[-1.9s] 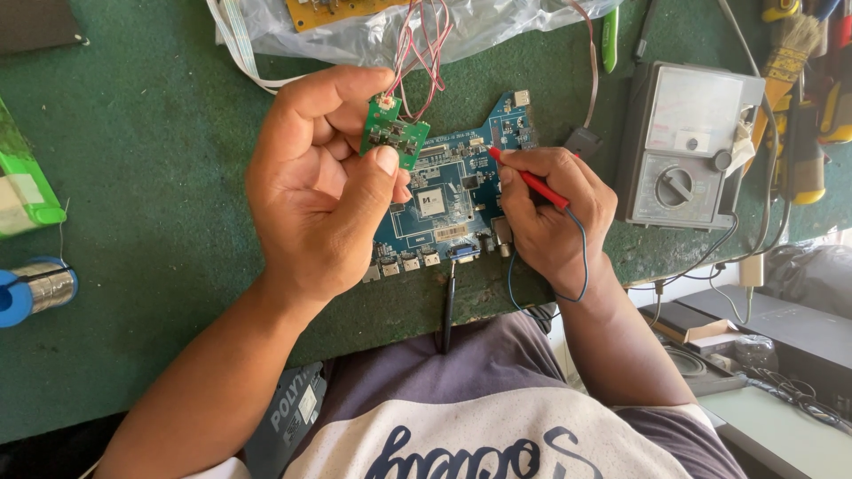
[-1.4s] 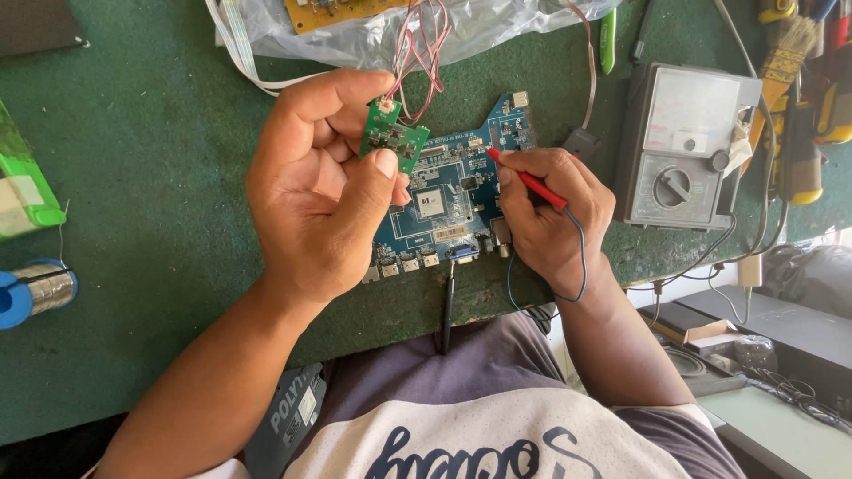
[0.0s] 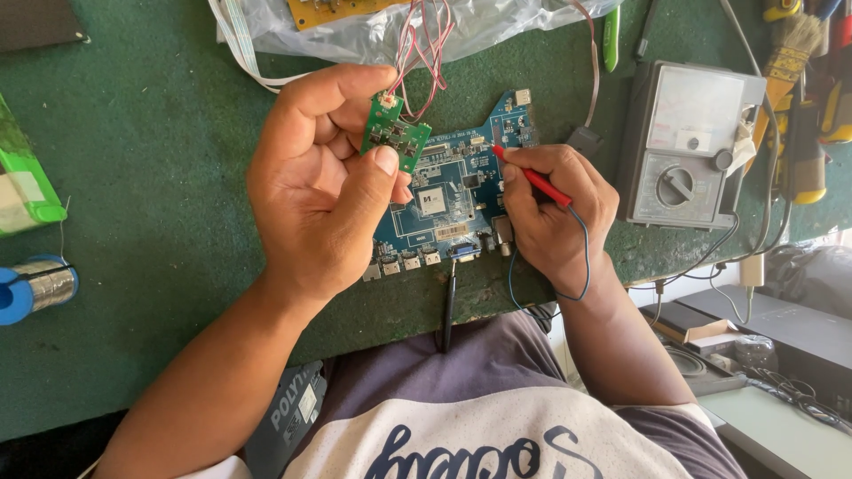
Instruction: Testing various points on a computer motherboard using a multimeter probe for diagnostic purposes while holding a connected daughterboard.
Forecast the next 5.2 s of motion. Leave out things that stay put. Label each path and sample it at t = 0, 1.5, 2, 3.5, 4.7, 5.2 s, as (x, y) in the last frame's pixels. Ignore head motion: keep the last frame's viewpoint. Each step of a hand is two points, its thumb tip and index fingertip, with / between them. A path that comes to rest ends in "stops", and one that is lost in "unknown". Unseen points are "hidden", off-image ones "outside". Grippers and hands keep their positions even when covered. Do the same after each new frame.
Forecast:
small green button circuit board: (394, 133) (389, 135) (386, 127) (375, 146) (376, 161) (372, 162)
red multimeter probe: (532, 177) (545, 196) (538, 201) (542, 201) (553, 201) (551, 201)
left hand: (388, 147)/(382, 85) (378, 149)/(379, 74) (375, 155)/(384, 89) (353, 137)/(349, 175) (354, 146)/(318, 195) (351, 155)/(313, 197)
right hand: (516, 163)/(509, 163) (527, 182)/(522, 176) (512, 188)/(504, 175) (516, 196)/(529, 178) (530, 193)/(543, 172) (528, 193)/(541, 172)

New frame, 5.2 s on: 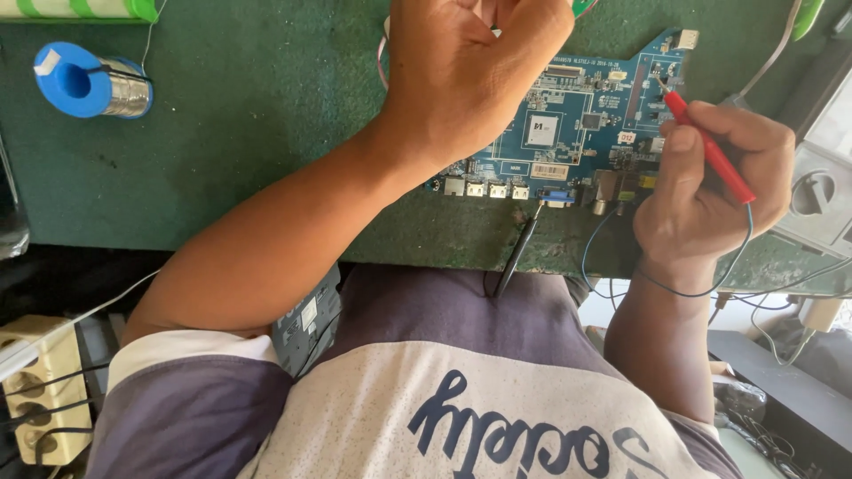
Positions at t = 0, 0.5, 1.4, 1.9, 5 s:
small green button circuit board: (580, 5) outside outside outside hidden
red multimeter probe: (708, 146) (729, 148) (746, 154) (741, 156) (737, 150)
right hand: (690, 127)/(702, 113) (715, 130)/(722, 114) (735, 136)/(744, 119) (725, 138)/(739, 125) (723, 134)/(734, 121)

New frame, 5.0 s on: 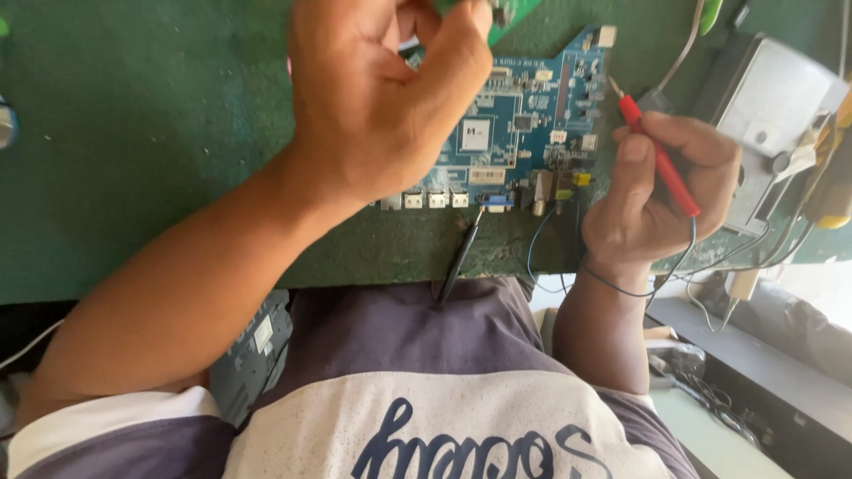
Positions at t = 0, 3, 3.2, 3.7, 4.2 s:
small green button circuit board: hidden (518, 27) (516, 21) (523, 8) (522, 10)
red multimeter probe: (658, 154) (665, 138) (643, 117) (630, 104) (628, 101)
right hand: (644, 140)/(654, 124) (649, 117)/(657, 111) (634, 108)/(637, 87) (618, 95)/(620, 76) (617, 93)/(617, 74)

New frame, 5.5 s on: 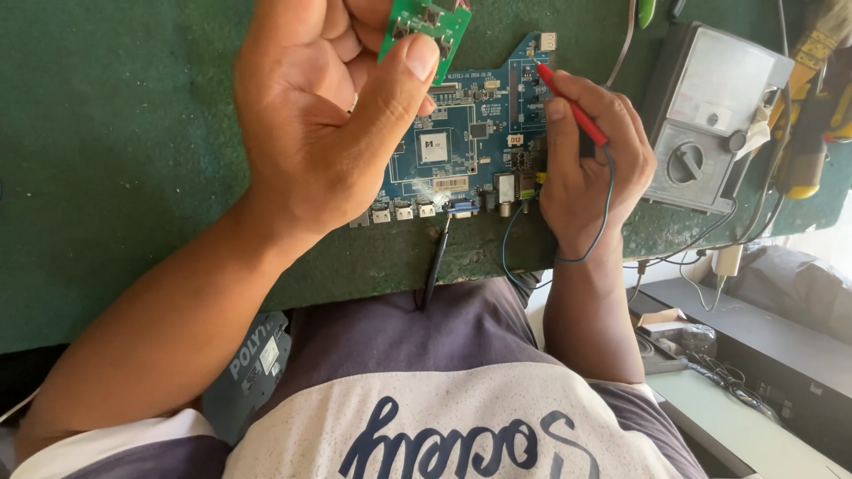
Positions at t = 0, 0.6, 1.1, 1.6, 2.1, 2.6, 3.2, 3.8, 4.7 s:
small green button circuit board: (429, 29) (432, 29) (436, 24) (434, 46) (428, 34) (428, 32) (435, 33) (425, 30) (412, 10)
red multimeter probe: (572, 105) (573, 104) (573, 104) (574, 104) (581, 102) (577, 102) (576, 103) (576, 101) (593, 146)
left hand: (420, 46)/outside (423, 41)/outside (425, 44)/(408, 14) (429, 56)/(411, 18) (420, 52)/(404, 1) (423, 48)/(403, 3) (425, 52)/(403, 22) (415, 45)/outside (395, 28)/outside
right hand: (561, 100)/(558, 82) (563, 99)/(558, 82) (563, 99)/(558, 82) (563, 99)/(558, 81) (567, 98)/(565, 79) (566, 98)/(562, 80) (567, 97)/(561, 79) (565, 95)/(561, 78) (562, 127)/(576, 122)

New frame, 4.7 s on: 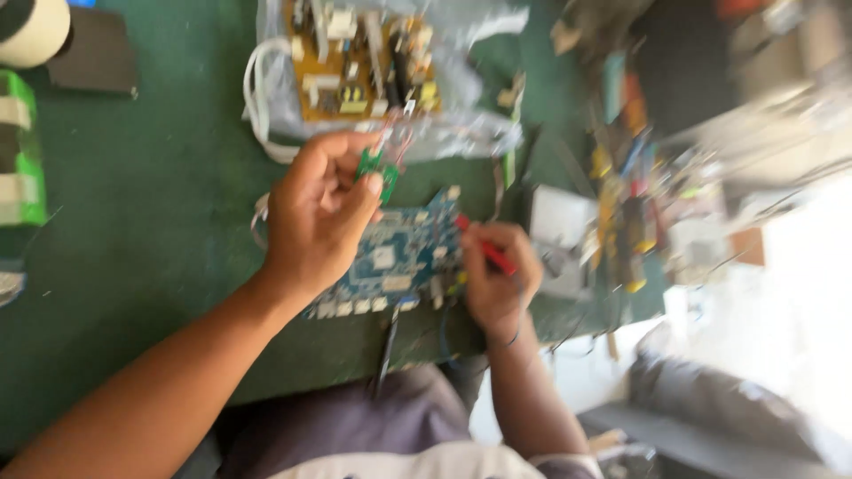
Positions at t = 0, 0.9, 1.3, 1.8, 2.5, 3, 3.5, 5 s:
small green button circuit board: (381, 173) (385, 175) (404, 187) (402, 185) (402, 185) (397, 180) (397, 182) (397, 187)
red multimeter probe: (486, 246) (471, 191) (476, 200) (475, 189) (467, 199) (451, 195) stops
left hand: (372, 180)/(371, 141) (377, 180)/(378, 142) (383, 188)/(384, 151) (379, 193)/(376, 151) (376, 193)/(372, 153) (380, 189)/(377, 151) (371, 193)/(384, 151) (374, 197)/(389, 153)
right hand: (466, 236)/(474, 233) (447, 190)/(441, 166) (443, 212)/(447, 177) (439, 205)/(452, 172) (440, 226)/(445, 181) (401, 218)/(415, 178) (395, 207)/(425, 166) (396, 214)/(428, 175)

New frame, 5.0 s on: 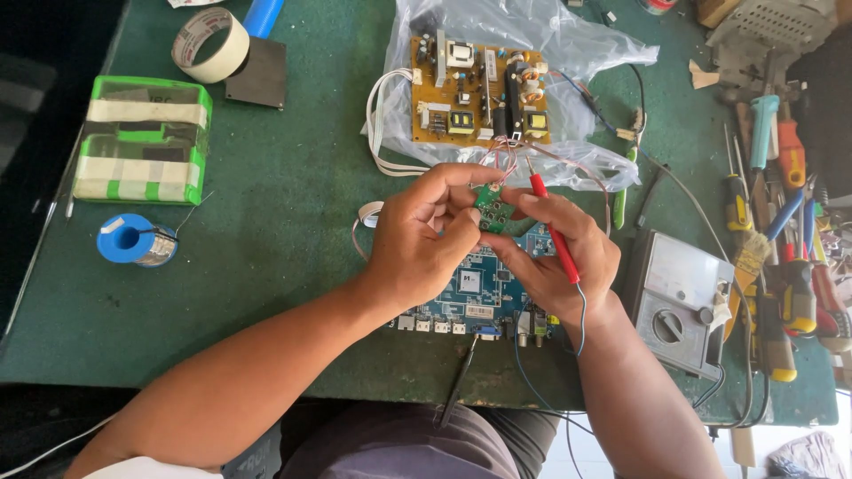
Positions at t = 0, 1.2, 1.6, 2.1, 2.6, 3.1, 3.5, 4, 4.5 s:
left hand: (466, 218)/(490, 174) (471, 221)/(487, 175) (469, 222)/(484, 176) (467, 221)/(484, 176) (468, 223)/(484, 178) (472, 222)/(486, 176) (474, 218)/(483, 181) (474, 220)/(483, 190) (470, 222)/(481, 196)

